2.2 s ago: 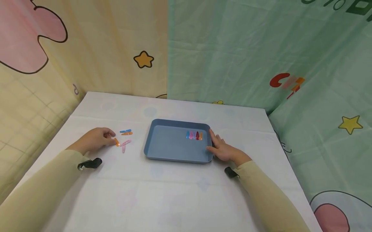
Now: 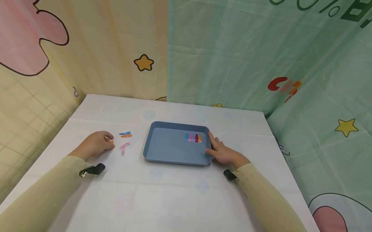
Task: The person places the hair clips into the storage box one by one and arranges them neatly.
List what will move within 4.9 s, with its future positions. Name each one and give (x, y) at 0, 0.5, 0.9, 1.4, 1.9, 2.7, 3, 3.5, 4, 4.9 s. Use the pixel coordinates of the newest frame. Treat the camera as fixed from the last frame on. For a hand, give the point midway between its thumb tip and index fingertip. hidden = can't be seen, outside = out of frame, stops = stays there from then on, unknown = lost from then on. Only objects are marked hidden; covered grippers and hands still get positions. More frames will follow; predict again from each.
orange hair clip: (112, 142) (112, 142) (113, 142) (116, 140) (123, 129) (152, 124) (161, 125) (172, 127) (178, 131) (181, 133)
left hand: (111, 144) (110, 144) (109, 144) (112, 141) (123, 130) (151, 124) (161, 126) (171, 128) (177, 130) (181, 133)

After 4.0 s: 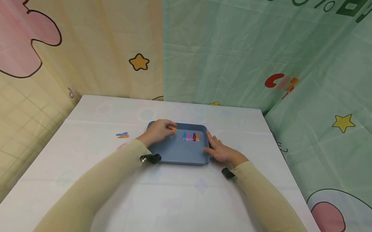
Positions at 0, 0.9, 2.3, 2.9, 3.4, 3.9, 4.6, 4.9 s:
orange hair clip: (175, 130) (179, 133) (182, 137) stops
left hand: (174, 130) (178, 133) (181, 137) (181, 137) (181, 137) (181, 136) (179, 134) (174, 126)

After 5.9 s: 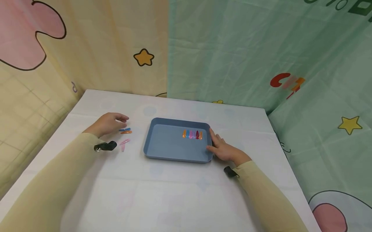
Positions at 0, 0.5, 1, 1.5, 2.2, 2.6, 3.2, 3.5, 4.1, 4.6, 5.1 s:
orange hair clip: (126, 133) (126, 133) (128, 132) (128, 132) (127, 130) (126, 127) (125, 126) (125, 124) (127, 122) (130, 121) (133, 121)
left hand: (125, 122) (125, 130) (125, 131) (125, 132) (124, 134) (122, 130) (123, 127) (122, 124) (124, 120) (127, 121) (131, 119)

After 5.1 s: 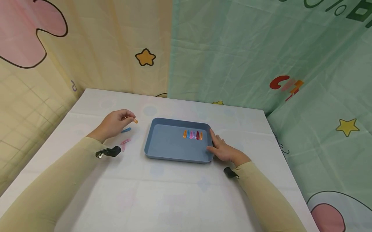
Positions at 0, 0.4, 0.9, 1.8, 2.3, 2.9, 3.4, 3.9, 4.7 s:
orange hair clip: (135, 121) (140, 120) (147, 121) (172, 125) (179, 128) (179, 135) (176, 136) (176, 136) (180, 135)
left hand: (132, 119) (135, 119) (146, 117) (172, 126) (180, 128) (181, 131) (178, 132) (178, 133) (181, 132)

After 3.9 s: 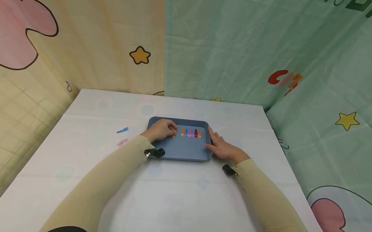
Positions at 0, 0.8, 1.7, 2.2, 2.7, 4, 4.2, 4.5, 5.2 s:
left hand: (175, 132) (179, 131) (179, 132) (179, 132) (179, 130) (128, 122) (124, 124) (121, 128) (121, 140)

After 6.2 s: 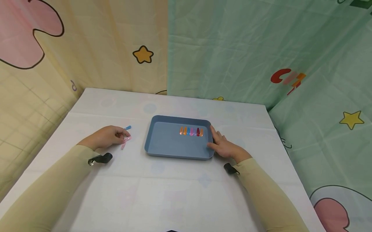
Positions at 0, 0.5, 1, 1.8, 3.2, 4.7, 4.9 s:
pink hair clip: (126, 139) (127, 139) (126, 137) (126, 132) (128, 124) (132, 126) (133, 125)
left hand: (125, 140) (124, 140) (124, 140) (125, 134) (129, 126) stops

